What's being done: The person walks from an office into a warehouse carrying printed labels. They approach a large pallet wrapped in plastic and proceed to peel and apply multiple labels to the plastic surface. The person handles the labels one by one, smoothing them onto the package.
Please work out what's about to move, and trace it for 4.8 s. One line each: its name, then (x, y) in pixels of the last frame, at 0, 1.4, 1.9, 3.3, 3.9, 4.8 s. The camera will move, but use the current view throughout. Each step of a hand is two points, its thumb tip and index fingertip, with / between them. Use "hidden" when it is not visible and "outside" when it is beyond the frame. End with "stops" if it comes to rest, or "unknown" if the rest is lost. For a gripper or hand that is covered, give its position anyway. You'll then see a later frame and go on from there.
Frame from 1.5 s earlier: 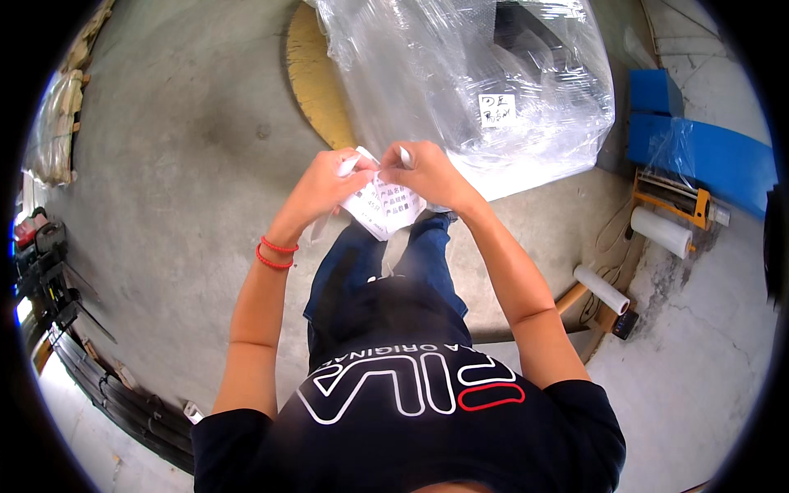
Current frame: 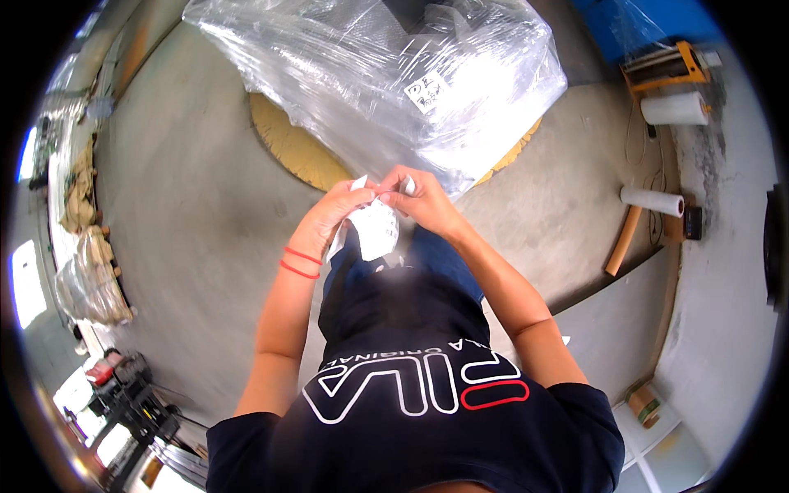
white printed label: (383, 226) (338, 115) (323, 93) (342, 84) stops
stack of white printed labels: (369, 230) (282, 169) (272, 146) (276, 145) (268, 144) (293, 111)
left hand: (374, 191)/(383, 194) (276, 155)/(274, 150) (274, 136)/(290, 117) (277, 136)/(293, 117) (264, 135)/(277, 119) (296, 96)/(313, 79)
right hand: (383, 197)/(381, 194) (360, 118)/(348, 92) (337, 94)/(316, 75) (362, 114)/(355, 108) (332, 97)/(329, 85) (315, 106)/(322, 94)

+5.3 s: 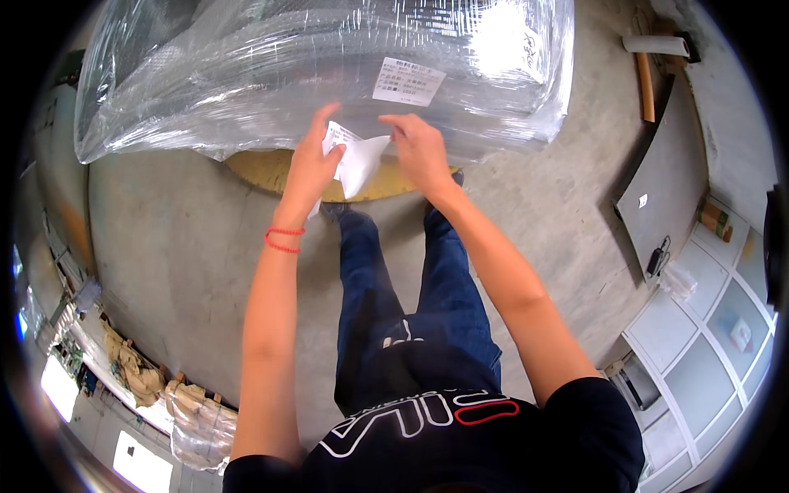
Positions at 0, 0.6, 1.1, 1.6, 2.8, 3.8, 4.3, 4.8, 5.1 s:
white printed label: hidden (327, 174) (331, 191) (348, 205) (371, 246) (352, 253) (323, 212) (320, 138) (309, 83)
stack of white printed labels: (351, 154) (324, 176) (315, 189) (298, 226) (320, 238) (313, 246) (320, 236) (304, 236) (309, 242)
bunch of label backing papers: hidden (412, 171) (404, 224) (407, 225) hidden hidden (376, 207) hidden hidden
left hand: (341, 143)/(338, 103) (306, 171)/(282, 140) (294, 196)/(267, 167) (287, 201)/(301, 197) (328, 221)/(332, 223) (326, 223)/(327, 224) (304, 201)/(311, 207) (278, 243)/(285, 245) (282, 246)/(290, 247)
right hand: (390, 131)/(387, 116) (420, 150)/(425, 143) (359, 173)/(365, 176) (379, 186)/(373, 165) (345, 219)/(346, 206) (329, 224)/(331, 217) (341, 217)/(347, 213) (367, 131)/(328, 93) (333, 61)/(288, 63)

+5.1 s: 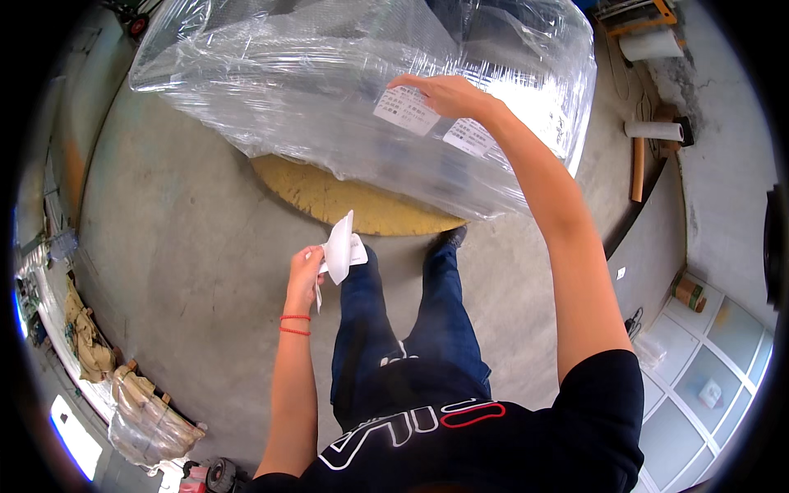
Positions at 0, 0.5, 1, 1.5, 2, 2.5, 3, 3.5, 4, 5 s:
white printed label: hidden hidden hidden hidden (359, 209) (373, 214) (389, 212) (385, 227) (392, 241) (366, 234)
stack of white printed labels: (348, 250) (341, 251) (347, 237) (338, 202) (356, 210) (353, 212) (339, 219) (356, 201) (359, 221) (351, 234)
bunch of label backing papers: hidden hidden (452, 113) (449, 166) (441, 240) (433, 246) (450, 242) (438, 258) (447, 250) hidden
left hand: (321, 248)/(326, 251) (313, 248)/(317, 252) (316, 235)/(322, 239) (332, 207)/(330, 208) (341, 212)/(331, 190) (337, 210)/(320, 185) (337, 209)/(350, 207) (374, 222)/(367, 222) (372, 226)/(370, 232) (356, 216)/(355, 221)
right hand: (429, 98)/(393, 85) (433, 78)/(406, 61) (429, 88)/(408, 79) (353, 200)/(355, 182) (431, 201)/(428, 188) (401, 197)/(394, 197) (421, 197)/(414, 189) (391, 208)/(385, 192) (383, 221)/(385, 212) (372, 219)/(367, 212)

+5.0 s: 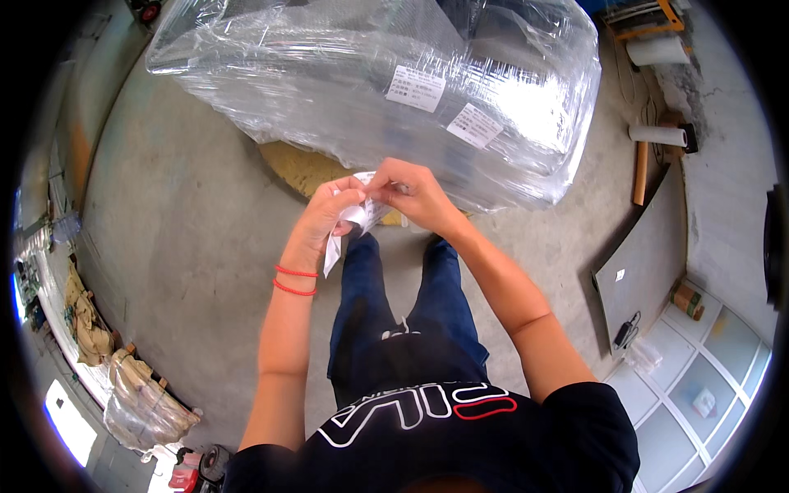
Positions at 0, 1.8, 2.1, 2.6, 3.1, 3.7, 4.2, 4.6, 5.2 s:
white printed label: (371, 208) (416, 71) (359, 80) (346, 80) (355, 76) stops
stack of white printed labels: (356, 210) (355, 138) (348, 165) (348, 172) (350, 168) (349, 162) (348, 149) (323, 130) (326, 144)
bunch of label backing papers: hidden (466, 74) (441, 85) (413, 98) (393, 109) (394, 90) (422, 145) (421, 290) (380, 173)
left hand: (362, 192)/(361, 197) (339, 124)/(355, 93) (337, 148)/(347, 118) (334, 157)/(345, 126) (338, 151)/(347, 124) (341, 139)/(351, 117) (334, 135)/(348, 103) (311, 132)/(299, 111) (312, 149)/(296, 121)
right hand: (377, 197)/(372, 190) (447, 72)/(441, 39) (378, 71)/(355, 53) (359, 75)/(345, 57) (369, 93)/(348, 98) (385, 71)/(366, 69) (403, 107)/(390, 102) (425, 234)/(427, 232) (360, 178)/(371, 154)

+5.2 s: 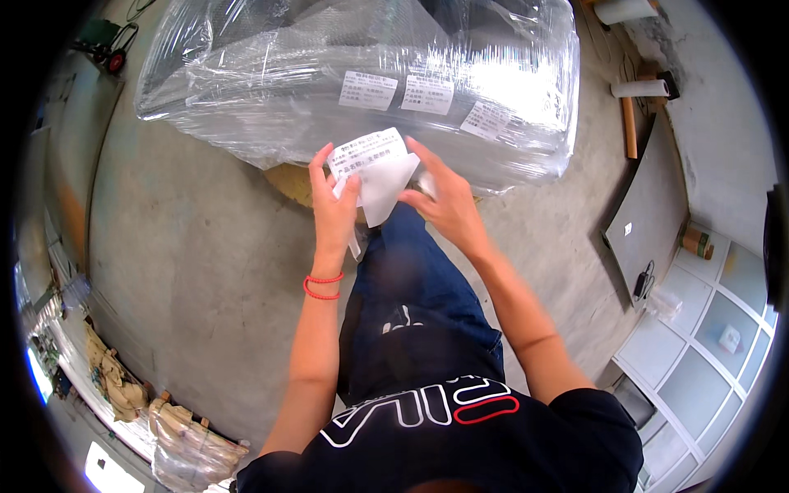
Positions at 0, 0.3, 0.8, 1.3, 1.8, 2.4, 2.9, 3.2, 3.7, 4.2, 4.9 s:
white printed label: (367, 155) (366, 164) (392, 170) (390, 187) (398, 213) (398, 219) (390, 220) (369, 227) (358, 217) (417, 180) (368, 83)
stack of white printed labels: (370, 165) (361, 170) (339, 185) (356, 169) (361, 196) (365, 204) (355, 208) (347, 218) (344, 201) (320, 166) hidden
bunch of label backing papers: (427, 185) (411, 196) (447, 191) (419, 166) (403, 173) (401, 181) (391, 182) (384, 185) (390, 219) (463, 195) (400, 59)
left hand: (359, 173)/(332, 146) (358, 176)/(324, 146) (338, 178)/(332, 159) (375, 180)/(367, 183) (371, 197)/(373, 200) (373, 209)/(373, 212) (364, 211)/(363, 215) (358, 211)/(358, 213) (355, 192)/(356, 205) (313, 169)/(313, 166) (317, 139)/(318, 115)
right hand: (409, 192)/(414, 168) (406, 179)/(411, 167) (417, 152)/(414, 156) (400, 163)/(393, 149) (388, 190)/(390, 182) (391, 199)/(390, 192) (380, 201)/(381, 194) (369, 205)/(364, 198) (368, 200)/(367, 198) (454, 176)/(461, 171) (381, 69)/(375, 52)

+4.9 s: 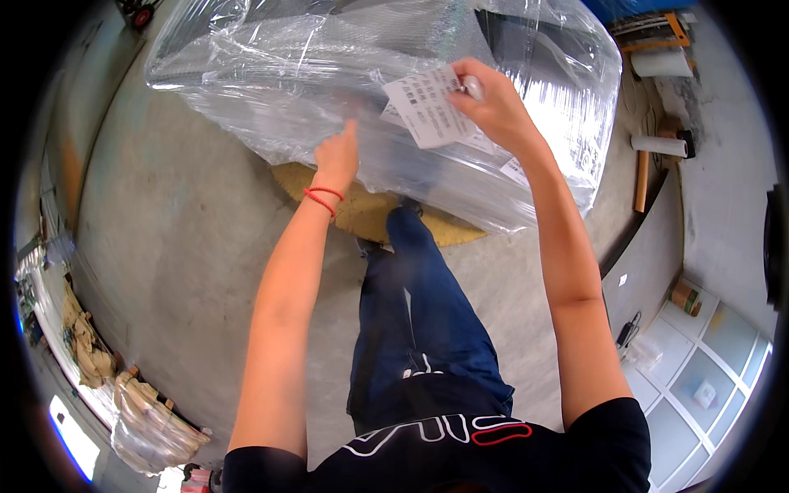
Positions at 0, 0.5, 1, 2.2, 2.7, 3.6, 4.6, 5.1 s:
white printed label: (429, 106) (347, 113) (345, 101) stops
stack of white printed labels: hidden hidden hidden (332, 183) (349, 219) (338, 282) (311, 297) (314, 243)
bunch of label backing papers: (472, 88) hidden hidden (420, 244) (440, 226) (384, 285) (362, 299) (365, 289)
left hand: (343, 150)/(349, 122) (338, 176)/(341, 146) (342, 169)/(344, 149) (333, 203)/(321, 186) (332, 226)/(334, 228) (308, 252)/(309, 258) (304, 272)/(307, 275) (292, 221)/(312, 209)
right hand: (448, 94)/(443, 72) (348, 100)/(345, 95) (357, 100)/(337, 79) (379, 190)/(389, 168) (444, 192)/(422, 156) (322, 250)/(327, 235) (317, 277)/(315, 268) (340, 264)/(340, 259)

